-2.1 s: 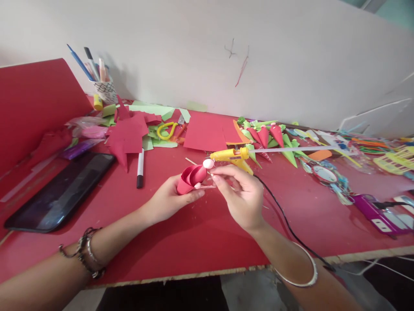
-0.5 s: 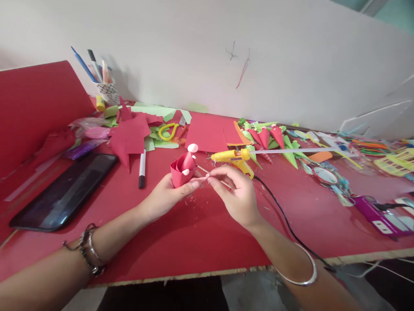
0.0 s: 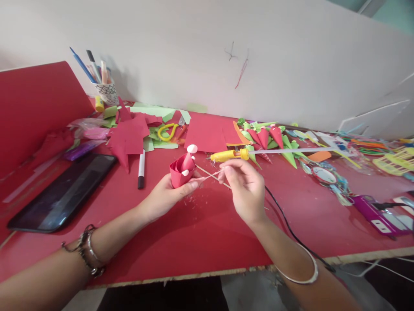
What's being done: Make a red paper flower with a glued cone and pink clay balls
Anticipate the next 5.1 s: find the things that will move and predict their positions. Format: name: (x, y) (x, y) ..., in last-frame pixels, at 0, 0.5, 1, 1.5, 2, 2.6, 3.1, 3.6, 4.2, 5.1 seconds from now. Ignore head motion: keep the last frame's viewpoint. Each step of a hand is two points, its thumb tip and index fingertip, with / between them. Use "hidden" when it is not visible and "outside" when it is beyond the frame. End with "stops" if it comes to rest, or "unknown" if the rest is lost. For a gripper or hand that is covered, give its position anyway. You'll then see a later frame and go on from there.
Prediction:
red paper cone flower: (182, 171) (181, 170) (179, 169) (178, 168) (176, 166) (174, 165) (174, 165) (180, 169) (187, 177) (190, 180)
pink clay lump: (197, 181) (196, 179) (195, 177) (195, 177) (192, 175) (192, 173) (192, 173) (196, 179) (199, 188) (202, 193)
left hand: (199, 182)/(200, 184) (199, 180)/(200, 182) (197, 179)/(197, 182) (196, 179)/(196, 182) (195, 176)/(196, 178) (193, 173)/(193, 178) (193, 174)/(195, 178) (198, 179)/(201, 181) (204, 191)/(207, 190) (207, 197)/(213, 193)
right hand: (225, 168)/(221, 168) (221, 171)/(211, 176) (221, 170)/(209, 176) (216, 171)/(207, 169) (213, 173)/(204, 168) (208, 177)/(202, 173) (208, 176)/(205, 175) (209, 176)/(208, 172) (213, 178)/(212, 177) (209, 182)/(205, 181)

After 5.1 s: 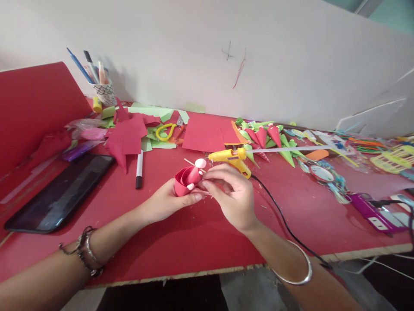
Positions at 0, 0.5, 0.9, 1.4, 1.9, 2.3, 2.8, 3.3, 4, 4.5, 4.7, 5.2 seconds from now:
red paper cone flower: (188, 180) (188, 181) (180, 170) (180, 173) (180, 171) (188, 177) (191, 180) (192, 181) (192, 184) (192, 181) (184, 173) (182, 172)
pink clay lump: (199, 192) (200, 193) (195, 184) (198, 184) (197, 180) (197, 185) hidden hidden hidden hidden (197, 182) (196, 182)
left hand: (204, 196)/(210, 192) (204, 197)/(210, 192) (194, 183)/(198, 183) (195, 186)/(198, 185) (194, 181)/(198, 182) (199, 184)/(199, 177) (200, 186)/(200, 179) (200, 187)/(201, 183) (198, 192)/(205, 182) (201, 189)/(203, 182) (200, 184)/(201, 180) (198, 184)/(200, 182)
right hand: (206, 181)/(201, 180) (205, 182)/(204, 181) (200, 186)/(198, 172) (206, 180)/(204, 182) (216, 173)/(220, 179) (224, 171)/(217, 181) (217, 175)/(210, 172) (210, 185)/(203, 184) (205, 185)/(196, 185) (212, 180)/(206, 174) (217, 173)/(211, 169) (205, 180)/(200, 180)

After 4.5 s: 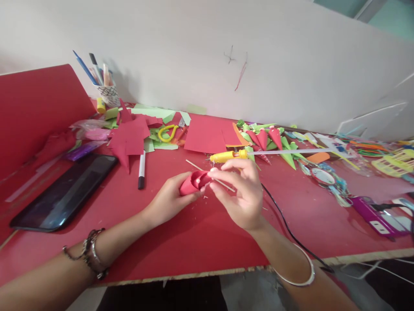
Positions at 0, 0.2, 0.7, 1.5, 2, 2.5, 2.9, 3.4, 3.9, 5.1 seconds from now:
red paper cone flower: (194, 182) (187, 174) (184, 173) (189, 175) (191, 178) (196, 183) (196, 188) (195, 190) (195, 190) (186, 171)
left hand: (203, 190)/(205, 183) (203, 185)/(203, 181) (200, 185)/(202, 183) (201, 183)/(200, 174) (201, 185)/(200, 177) (200, 190)/(197, 187) (200, 194)/(199, 189) (195, 195)/(197, 188) (192, 195)/(197, 185) (199, 180)/(200, 186)
right hand: (215, 181)/(209, 175) (219, 174)/(214, 170) (208, 181)/(202, 180) (219, 172)/(216, 168) (221, 171)/(219, 166) (226, 170)/(222, 160) (213, 183)/(205, 179) (210, 182)/(198, 180) (209, 182)/(196, 178) (206, 181)/(202, 179)

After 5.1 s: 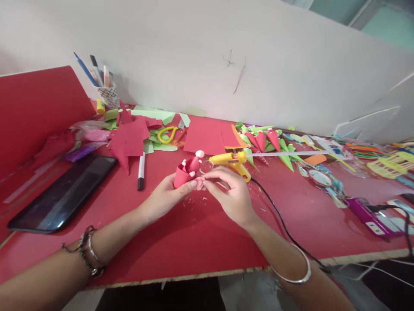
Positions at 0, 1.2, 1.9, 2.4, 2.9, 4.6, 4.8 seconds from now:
red paper cone flower: (186, 173) (185, 175) (182, 173) (177, 187) (171, 203) (185, 202) (185, 198)
pink clay lump: (199, 183) (196, 191) (194, 184) (185, 206) (175, 234) (195, 231) (196, 225)
left hand: (198, 181)/(199, 187) (197, 193)/(199, 192) (193, 184)/(196, 193) unknown
right hand: (206, 182)/(201, 180) (220, 175)/(215, 169) (217, 178)/(217, 181) (216, 176)/(210, 173) (206, 185)/(206, 183) (204, 194)/(199, 195) (210, 182)/(201, 177)

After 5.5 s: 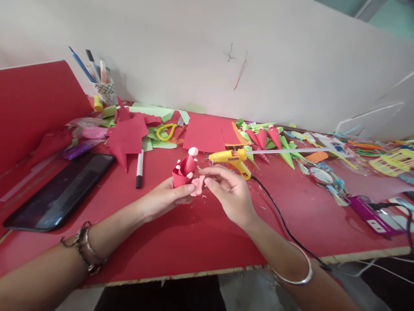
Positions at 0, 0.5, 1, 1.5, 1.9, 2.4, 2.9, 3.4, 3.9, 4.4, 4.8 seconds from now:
red paper cone flower: (184, 172) (185, 172) (188, 173) (186, 173) (185, 172) (184, 171) (182, 170) (180, 170) (186, 172) (195, 181) (195, 181)
pink clay lump: (197, 186) (198, 188) (197, 196) (196, 193) (196, 192) (196, 191) (194, 189) (192, 189) (197, 189) (202, 197) (202, 196)
left hand: (199, 185)/(194, 193) (200, 189)/(194, 197) (196, 202)/(204, 190) (194, 198)/(199, 190) (195, 196)/(200, 191) (195, 193)/(198, 193) (193, 191)/(194, 192) (190, 192)/(194, 191) (200, 193)/(199, 195) (206, 200)/(200, 203) (207, 201)/(201, 204)
right hand: (206, 180)/(200, 174) (217, 171)/(215, 175) (212, 174)/(208, 170) (208, 179)/(206, 172) (212, 172)/(205, 170) (209, 171)/(206, 168) (208, 175)/(203, 166) (207, 171)/(204, 172) (213, 167)/(212, 163) (214, 172)/(208, 172) (215, 171)/(210, 167)

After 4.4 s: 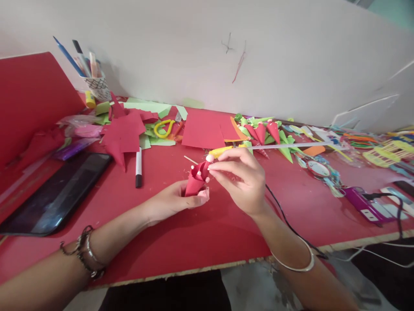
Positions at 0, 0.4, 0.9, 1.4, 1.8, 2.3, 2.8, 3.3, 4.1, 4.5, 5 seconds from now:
red paper cone flower: (197, 179) (197, 179) (195, 176) (191, 170) (189, 168) (194, 174) (199, 182) (200, 183) (199, 183) (186, 167) (187, 166)
pink clay lump: (204, 194) (204, 194) (202, 192) (199, 185) (197, 184) (200, 188) (205, 196) (205, 197) (205, 197) (195, 176) (195, 178)
left hand: (208, 198)/(202, 201) (209, 198)/(203, 202) (209, 196)/(202, 199) (204, 188)/(198, 191) (202, 183)/(196, 192) (205, 190)/(200, 195) (208, 198)/(208, 200) (208, 201)/(205, 202) (208, 201)/(206, 202) (199, 176)/(197, 184) (199, 178)/(201, 178)
right hand: (216, 169)/(211, 169) (217, 169)/(212, 165) (221, 166)/(216, 158) (211, 181)/(209, 183) (202, 214)/(201, 215) (214, 190)/(216, 191) (214, 175)/(214, 175) (211, 176)/(207, 162) (212, 173)/(205, 161) (206, 175)/(200, 168) (198, 182)/(197, 176)

